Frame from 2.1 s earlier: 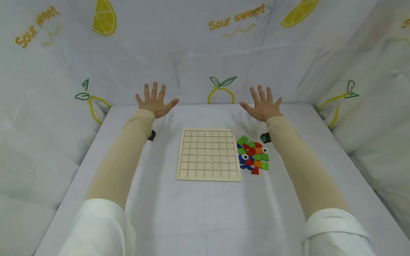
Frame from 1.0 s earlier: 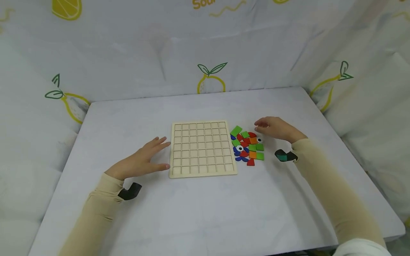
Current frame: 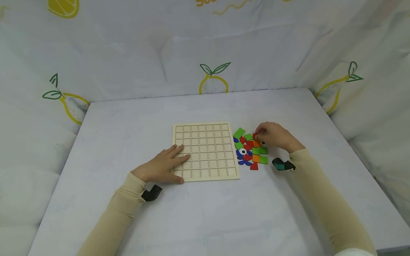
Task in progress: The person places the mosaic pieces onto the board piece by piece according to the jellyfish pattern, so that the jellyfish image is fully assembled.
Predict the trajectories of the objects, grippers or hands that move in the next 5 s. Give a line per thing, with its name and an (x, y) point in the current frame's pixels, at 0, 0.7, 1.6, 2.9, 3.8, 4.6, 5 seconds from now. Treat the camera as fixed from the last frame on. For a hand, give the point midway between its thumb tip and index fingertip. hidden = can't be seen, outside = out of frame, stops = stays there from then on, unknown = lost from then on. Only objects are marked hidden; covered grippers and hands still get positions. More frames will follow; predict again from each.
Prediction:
red quarter-circle piece: (255, 134) (243, 119) (220, 124) (217, 134) stops
right hand: (260, 136) (249, 120) (225, 123) (222, 133) (236, 118) (246, 129) (246, 131)

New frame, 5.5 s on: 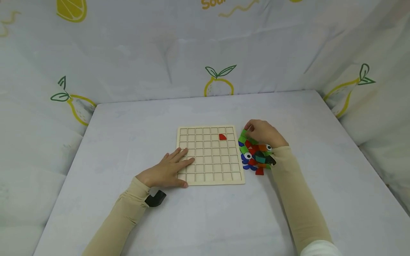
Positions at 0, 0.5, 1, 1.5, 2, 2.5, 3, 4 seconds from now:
green square piece: (245, 133) (241, 123) (227, 118) (218, 125) (214, 133) (215, 135) stops
right hand: (251, 133) (248, 122) (235, 117) (223, 123) (219, 130) (220, 132) (219, 134) (231, 127)

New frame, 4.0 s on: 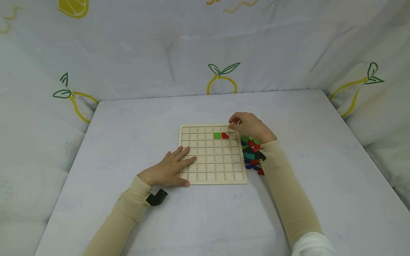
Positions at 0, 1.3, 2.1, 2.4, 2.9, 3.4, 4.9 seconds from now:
green square piece: (245, 139) (243, 128) (216, 126) (210, 130) (208, 135) stops
right hand: (234, 126) (248, 129) (220, 127) (214, 130) (212, 135) (212, 136) (250, 129)

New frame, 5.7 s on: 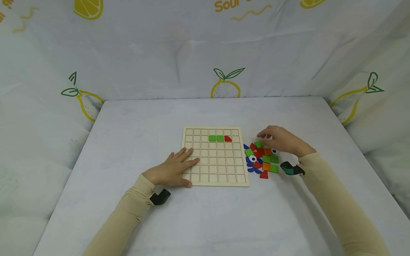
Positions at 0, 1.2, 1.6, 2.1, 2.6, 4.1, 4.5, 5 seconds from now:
green square piece: (259, 144) (257, 140) (258, 139) (252, 133) (241, 128) (205, 135) (204, 138) (204, 138)
right hand: (264, 140) (263, 141) (262, 141) (256, 135) (245, 130) (208, 136) stops

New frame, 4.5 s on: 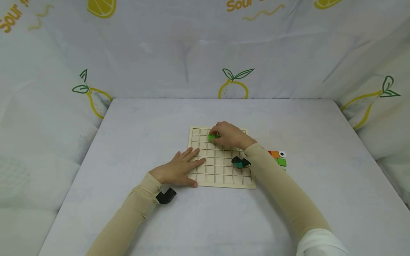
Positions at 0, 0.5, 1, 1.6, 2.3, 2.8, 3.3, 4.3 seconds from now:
red quarter-circle piece: (261, 149) (261, 149) (261, 149) (261, 149) (261, 149) (261, 149) (262, 147) (234, 129)
right hand: (215, 138) (215, 139) (215, 139) (229, 135) (262, 140) (264, 146) (267, 148) (240, 130)

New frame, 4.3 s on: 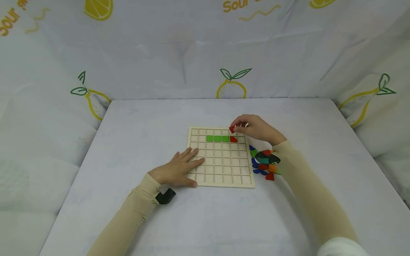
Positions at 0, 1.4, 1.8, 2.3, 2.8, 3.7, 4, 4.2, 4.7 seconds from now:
red quarter-circle piece: (232, 129) (202, 137) stops
right hand: (238, 129) (205, 136) (205, 137) (205, 138) (215, 133) (262, 139) (272, 143) (276, 145) (279, 150)

